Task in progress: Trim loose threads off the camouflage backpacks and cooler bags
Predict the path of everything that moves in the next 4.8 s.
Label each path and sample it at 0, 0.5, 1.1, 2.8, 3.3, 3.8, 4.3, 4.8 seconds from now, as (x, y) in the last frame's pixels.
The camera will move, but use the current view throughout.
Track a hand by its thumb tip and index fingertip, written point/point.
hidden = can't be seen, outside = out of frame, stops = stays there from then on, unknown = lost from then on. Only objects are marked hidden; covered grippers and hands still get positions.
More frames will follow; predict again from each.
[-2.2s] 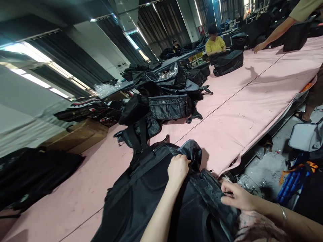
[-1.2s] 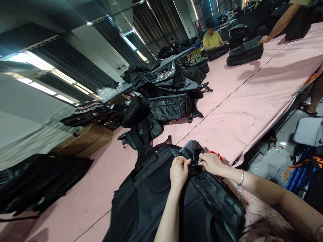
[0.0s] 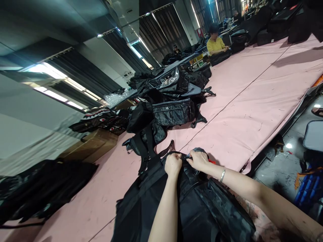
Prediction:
camouflage backpack: (183, 202) (185, 201) (182, 211) (212, 179) (206, 173) (195, 162) (203, 148) (185, 196)
thread snips with red ribbon: (189, 157) (189, 156) (187, 157) (239, 137) (245, 140) (255, 147) (267, 120) (171, 158)
left hand: (179, 154)/(179, 156) (183, 155)/(182, 156) (183, 155)/(182, 157) outside unknown
right hand: (189, 159)/(191, 156) (189, 159)/(191, 157) (189, 160)/(190, 159) (235, 144)/(236, 141) unknown

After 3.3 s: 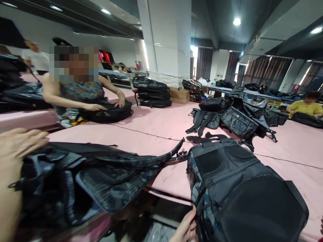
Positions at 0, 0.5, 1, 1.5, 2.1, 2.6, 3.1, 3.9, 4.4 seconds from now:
camouflage backpack: (250, 182) (270, 166) (276, 165) (274, 173) (277, 178) (280, 180) (282, 180) (284, 184) (289, 186)
thread snips with red ribbon: (310, 198) outside outside (281, 150) (256, 154) (257, 159) (255, 161) (273, 154) (274, 156)

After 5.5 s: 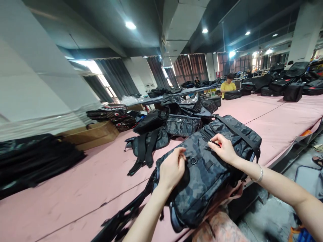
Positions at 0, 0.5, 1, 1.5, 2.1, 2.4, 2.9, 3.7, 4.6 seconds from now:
thread snips with red ribbon: (213, 143) (212, 144) (210, 145) (210, 145) (205, 157) (205, 157) (207, 150) (207, 149) (206, 154)
left hand: (183, 157)/(188, 150) (198, 158)/(198, 160) (194, 156)/(195, 159) (197, 158)/(198, 160) (196, 160)/(196, 161) (188, 159)/(188, 160) (188, 164)/(191, 156) (195, 160)/(196, 160) (197, 162)/(193, 162)
right hand: (209, 143)/(212, 144) (208, 144)/(211, 144) (207, 147)/(210, 147) (207, 149)/(209, 147) (203, 161)/(205, 158) (204, 158)/(206, 158) (204, 152)/(207, 151) (205, 152)/(208, 151) (204, 157)/(206, 154)

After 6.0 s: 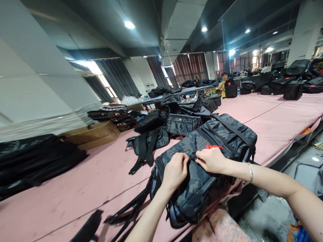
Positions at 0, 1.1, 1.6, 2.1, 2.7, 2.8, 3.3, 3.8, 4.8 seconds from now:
camouflage backpack: (207, 168) (205, 165) (206, 164) (202, 164) (195, 183) (194, 188) (212, 202) (211, 198) (208, 202)
thread snips with red ribbon: (199, 158) (214, 153) (213, 157) (219, 153) (207, 144) (195, 142) (169, 173) (168, 178) (165, 200)
left hand: (186, 158)/(186, 161) (192, 162)/(197, 160) (196, 161)/(197, 162) (163, 213)/(151, 195) (180, 210)/(178, 204) (168, 215)/(167, 206) (132, 238)/(127, 233) (161, 195)/(163, 199) (142, 221)/(144, 228)
right hand: (197, 161)/(200, 160) (211, 156)/(213, 151) (211, 159)/(213, 158) (218, 157)/(216, 155) (208, 145)/(201, 144) (192, 143)/(189, 144) (169, 175)/(172, 173) (170, 177)/(171, 176) (164, 204)/(161, 200)

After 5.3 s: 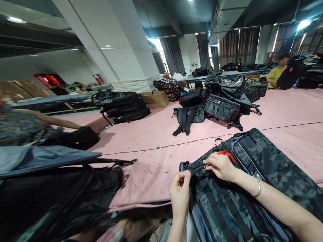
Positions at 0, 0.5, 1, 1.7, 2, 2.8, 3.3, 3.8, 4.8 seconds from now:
thread snips with red ribbon: (207, 165) (207, 165) (207, 165) (206, 162) (202, 167) (208, 166) (208, 164) (206, 169) (216, 151)
left hand: (189, 173)/(189, 178) (192, 173)/(191, 178) (202, 174)/(200, 170) (193, 172)/(194, 170) (196, 174)/(198, 171) (195, 172)/(196, 169) (201, 173)/(202, 168) (194, 173)/(196, 172) (198, 168)/(195, 169)
right hand: (206, 168)/(204, 164) (207, 168)/(204, 165) (204, 169)/(207, 171) (207, 165)/(205, 162) (206, 167)/(203, 166) (203, 173)/(202, 161) (203, 166)/(204, 170) (208, 171)/(204, 166) (216, 154)/(216, 151)

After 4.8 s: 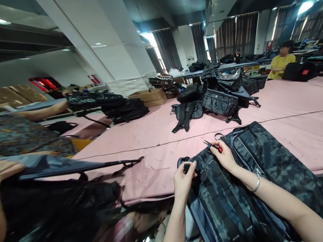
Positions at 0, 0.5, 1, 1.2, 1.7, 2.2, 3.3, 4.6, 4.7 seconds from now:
thread snips with red ribbon: (212, 145) (214, 144) (219, 138) (226, 139) (227, 149) (225, 149) (218, 157) (208, 161) (209, 159)
left hand: (194, 163)/(192, 164) (204, 159)/(203, 161) unknown
right hand: (212, 148)/(211, 145) (213, 146)/(213, 145) (218, 140)/(217, 139) (225, 141)/(225, 138) (228, 149)/(228, 148) (226, 149)/(226, 148) (218, 158)/(218, 157) (209, 161)/(208, 160) (210, 160)/(209, 158)

